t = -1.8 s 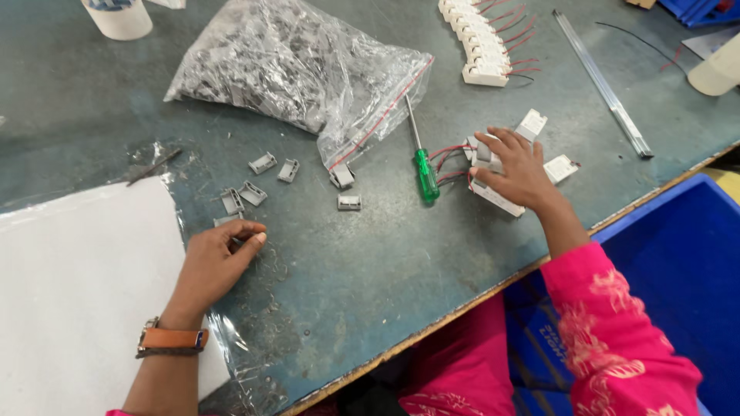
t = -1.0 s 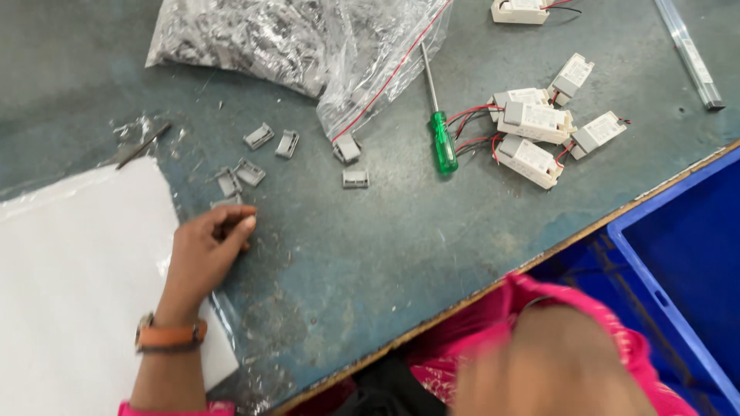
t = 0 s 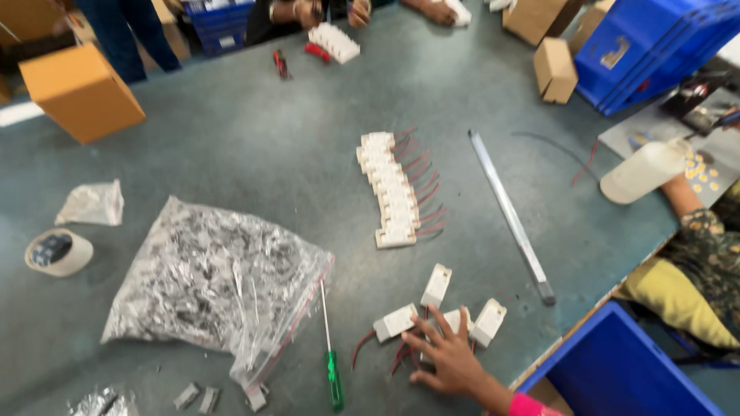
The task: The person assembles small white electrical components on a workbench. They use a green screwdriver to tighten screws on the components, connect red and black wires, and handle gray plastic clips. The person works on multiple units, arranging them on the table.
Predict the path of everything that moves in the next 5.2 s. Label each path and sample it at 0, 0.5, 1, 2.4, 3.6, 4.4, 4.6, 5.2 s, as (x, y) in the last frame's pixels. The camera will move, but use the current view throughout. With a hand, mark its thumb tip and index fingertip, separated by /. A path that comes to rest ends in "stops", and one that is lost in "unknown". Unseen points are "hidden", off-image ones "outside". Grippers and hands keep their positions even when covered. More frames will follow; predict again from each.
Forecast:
white driver module with wires: (377, 140) (377, 140) (377, 140) (377, 140) (345, 221) hidden hidden (300, 376)
white driver module with wires: (373, 153) (373, 153) (373, 153) (373, 153) (340, 240) hidden hidden (320, 334)
white driver module with wires: (379, 163) (379, 163) (379, 163) (379, 163) (344, 255) (353, 323) (350, 328) (327, 346)
white driver module with wires: (386, 173) (386, 173) (386, 173) (386, 173) (349, 273) (365, 339) (361, 345) (338, 360)
white driver module with wires: (393, 186) (393, 186) (393, 186) (393, 186) (357, 289) (372, 361) (369, 367) (346, 388)
white driver module with wires: (398, 200) (398, 200) (398, 200) (393, 228) (363, 310) hidden hidden (368, 373)
white driver module with wires: (400, 217) (400, 217) (400, 217) (394, 244) (365, 328) hidden hidden (370, 402)
white module with gray cap: (436, 285) (436, 285) (438, 245) (462, 260) stops
white module with gray cap: (487, 322) (492, 319) (502, 262) (525, 272) stops
white module with gray cap: (451, 322) (453, 325) (472, 272) (498, 285) stops
white module with gray cap: (395, 322) (406, 321) hidden (457, 307) stops
white module with gray cap: hidden hidden (466, 304) (498, 317) stops
left hand: (323, 375)/(319, 347) (413, 335)/(429, 321) (455, 320)/(449, 275) (435, 280)/(427, 243) (399, 336)/(397, 319) outside/(410, 397) outside/(400, 413) outside/(398, 414)
right hand: (415, 376)/(410, 334) (434, 323)/(429, 307) (454, 319)/(464, 277) (427, 224)/(428, 203) (325, 248)/(332, 222) (349, 288)/(360, 264) (342, 285)/(355, 259) (324, 326)/(321, 297)

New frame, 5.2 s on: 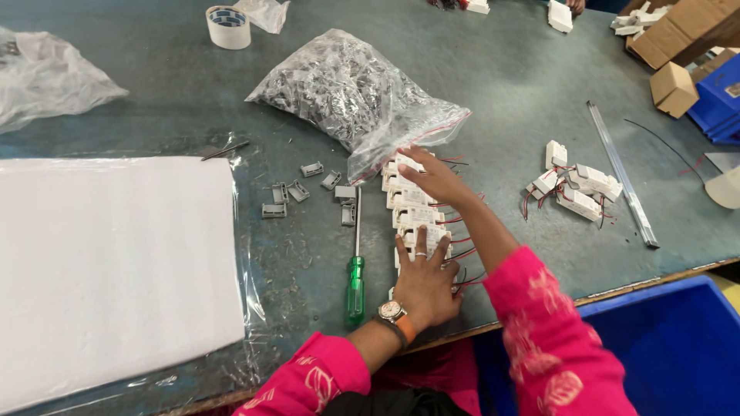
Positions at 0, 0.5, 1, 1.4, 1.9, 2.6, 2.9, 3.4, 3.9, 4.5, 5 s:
white driver module with wires: (407, 158) (420, 157) (432, 155) (441, 154) (512, 199) (514, 224) (525, 287) (470, 296) (401, 307) (383, 308) (387, 330)
white driver module with wires: (402, 170) (407, 184) (422, 174) (432, 167) (491, 206) (497, 221) (510, 267) (466, 273) (406, 282) (390, 282) (391, 302)
white driver module with wires: (405, 184) (414, 200) (405, 186) (433, 180) (476, 214) (479, 220) (497, 252) (460, 253) (408, 259) (389, 258) (388, 277)
white driver module with wires: (410, 200) (422, 218) (408, 200) (432, 196) (459, 223) (455, 222) (474, 239) (442, 233) (412, 236) (398, 237) (390, 252)
white driver module with wires: (417, 217) (427, 236) (413, 217) (435, 214) (443, 229) (435, 219) (455, 228) (430, 215) (408, 216) (399, 216) (410, 221)
white driver module with wires: (422, 237) (426, 255) (413, 235) (431, 233) (425, 238) (412, 210) (436, 215) (419, 196) (406, 192) (401, 195) (412, 200)
white driver module with wires: (421, 257) (424, 254) (426, 252) (428, 251) (414, 231) (395, 202) (425, 193) (416, 175) (411, 176) (409, 174) (416, 183)
white driver module with wires: hidden hidden hidden hidden hidden (377, 196) (414, 176) (411, 157) (412, 160) (411, 157) (419, 164)
left hand: (457, 298)/(451, 267) (462, 300)/(456, 262) (454, 290)/(449, 257) (452, 301)/(456, 272) (419, 267)/(462, 255) (443, 240)/(436, 215) (436, 216)/(441, 205) (443, 177)/(427, 158) (431, 197)/(430, 167) (433, 197)/(436, 170) (354, 233)/(360, 217)
right hand: (402, 172)/(401, 154) (388, 172)/(383, 157) (383, 167)/(391, 149) (408, 170)/(415, 152) (489, 197)/(498, 180) (489, 239)/(489, 211) (494, 271)/(499, 243) (462, 300)/(487, 248) (399, 300)/(396, 257) (380, 299)/(381, 257) (383, 320)/(378, 275)

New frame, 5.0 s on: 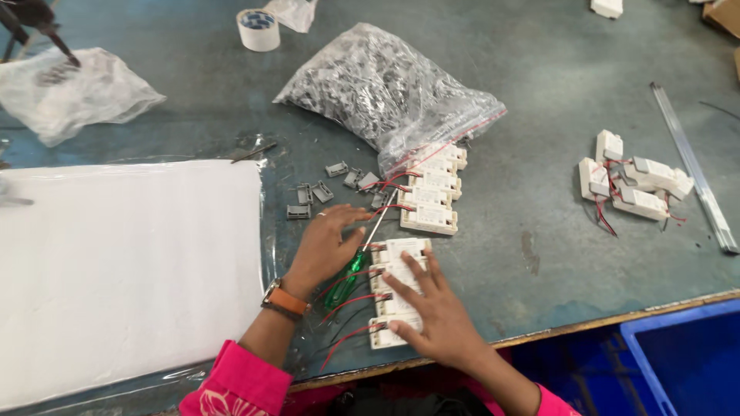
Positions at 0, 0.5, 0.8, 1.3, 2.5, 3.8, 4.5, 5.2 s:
green screwdriver: (356, 263) (356, 263) (356, 263) (356, 263) (356, 263) (364, 248) (491, 223) (537, 295)
white driver module with wires: (395, 333) (401, 339) (401, 339) (411, 325) (423, 312) (420, 312) (424, 306) (437, 305)
white driver module with wires: (399, 304) (387, 292) stops
white driver module with wires: (398, 277) (384, 266) stops
white driver module with wires: (400, 252) (384, 243) stops
gray plastic clip: (368, 181) (368, 181) (365, 189) (424, 221) (406, 316) (402, 315) (410, 312) (418, 309)
left hand: (364, 232)/(371, 215) (318, 212)/(323, 195) (376, 284)/(378, 275) (377, 334)/(368, 318) (388, 318)/(392, 317) (353, 299)/(337, 288) (396, 303)/(378, 272) (391, 323)/(384, 328)
right hand: (392, 322)/(388, 276) (381, 215)/(386, 197) (364, 202)/(366, 186) (441, 232)/(421, 199) (418, 331)/(408, 302) (376, 205)/(373, 204) (467, 240)/(443, 243) (495, 274)/(468, 286)

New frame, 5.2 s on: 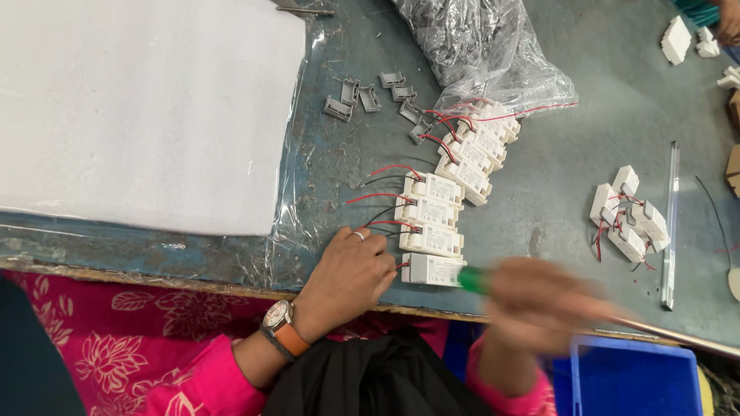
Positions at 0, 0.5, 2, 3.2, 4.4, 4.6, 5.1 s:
green screwdriver: (590, 312) (517, 260) (503, 228) (502, 235) stops
white driver module with wires: (434, 270) (430, 274) (557, 229) stops
white driver module with wires: (431, 240) (431, 240) (431, 240) (419, 233) (422, 258) stops
gray plastic clip: (417, 268) (418, 274) (546, 223) stops
left hand: (392, 274)/(382, 275) (394, 281)/(395, 274) (322, 172)/(320, 149) (381, 241)/(387, 228) (388, 261)/(382, 267) (384, 263)/(381, 265) (377, 262)/(378, 257)
right hand: (547, 273)/(504, 272) (462, 256)/(453, 263) (492, 231)/(510, 213) (400, 239)/(424, 206) (408, 280)/(415, 239) (407, 277)/(412, 239) (396, 275)/(402, 238)

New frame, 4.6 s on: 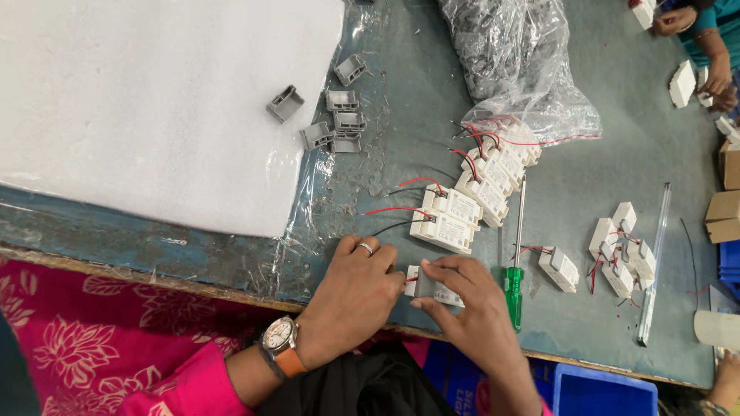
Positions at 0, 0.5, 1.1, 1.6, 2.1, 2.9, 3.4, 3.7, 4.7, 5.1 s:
green screwdriver: (515, 272) (515, 272) (499, 250) (603, 313) (551, 284) (656, 361) (523, 277) (471, 299) (561, 241) (528, 213)
white driver module with wires: (435, 287) (423, 282) (426, 271) (430, 277) (435, 278) (460, 293) (459, 290) (460, 289) (600, 266) (607, 283)
gray plastic clip: (555, 259) (555, 259) (390, 259) (391, 261) (392, 262) (404, 267) hidden hidden hidden hidden
left hand: (394, 287)/(390, 288) (384, 282)/(386, 277) (382, 272)/(374, 267) (392, 273)/(389, 266) (393, 274)/(389, 270) (410, 285)/(403, 283) (404, 278)/(397, 275) (391, 272)/(383, 267) (379, 262)/(373, 258) (442, 288)/(447, 277)
right hand: (415, 304)/(426, 264) (405, 300)/(416, 261) (505, 229)/(516, 232) (640, 321)/(607, 299) (547, 279)/(514, 277) (588, 319)/(532, 326) (503, 253)/(474, 283) (439, 303)/(440, 273) (544, 226)/(547, 212) (512, 189)/(513, 180)

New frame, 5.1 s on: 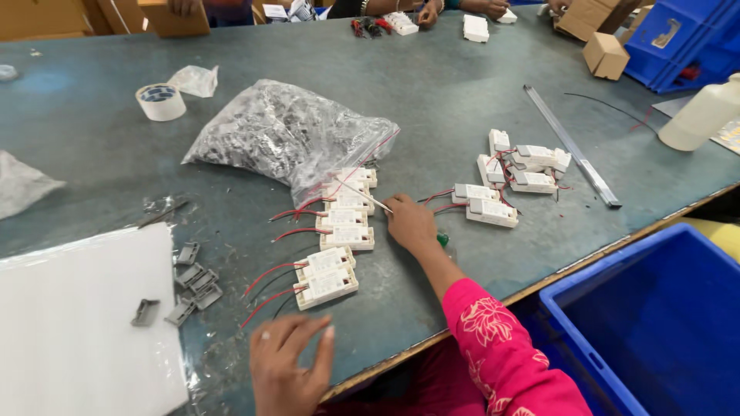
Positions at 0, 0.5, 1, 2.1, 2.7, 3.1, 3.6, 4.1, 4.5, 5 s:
green screwdriver: (399, 215) (397, 211) (395, 215) (419, 213) stops
white driver module with wires: (326, 288) (324, 288) (334, 350) (341, 336) (344, 352) (320, 339) (322, 335) (319, 353) (327, 338) (324, 337)
white driver module with wires: (325, 265) (319, 265) (320, 326) (318, 303) stops
white driver module with wires: (347, 238) (339, 239) (321, 298) (321, 262) stops
white driver module with wires: (342, 220) (331, 220) (329, 269) (314, 243) stops
left hand: (330, 324)/(325, 314) (356, 266)/(351, 226) (355, 313)/(340, 267) (215, 284)/(200, 270) (218, 309)/(211, 298) (209, 308)/(196, 289) (201, 307)/(194, 292) (166, 303)/(157, 299) (188, 293)/(184, 289) (200, 297)/(192, 289)
right hand: (386, 207)/(384, 200) (387, 207)/(387, 202) (376, 210)/(383, 204) (374, 214)/(373, 196) (355, 324)/(348, 298) (329, 335)/(317, 302) (327, 365)/(327, 330) (300, 361)/(309, 330) (307, 360)/(306, 327) (312, 360)/(302, 325)

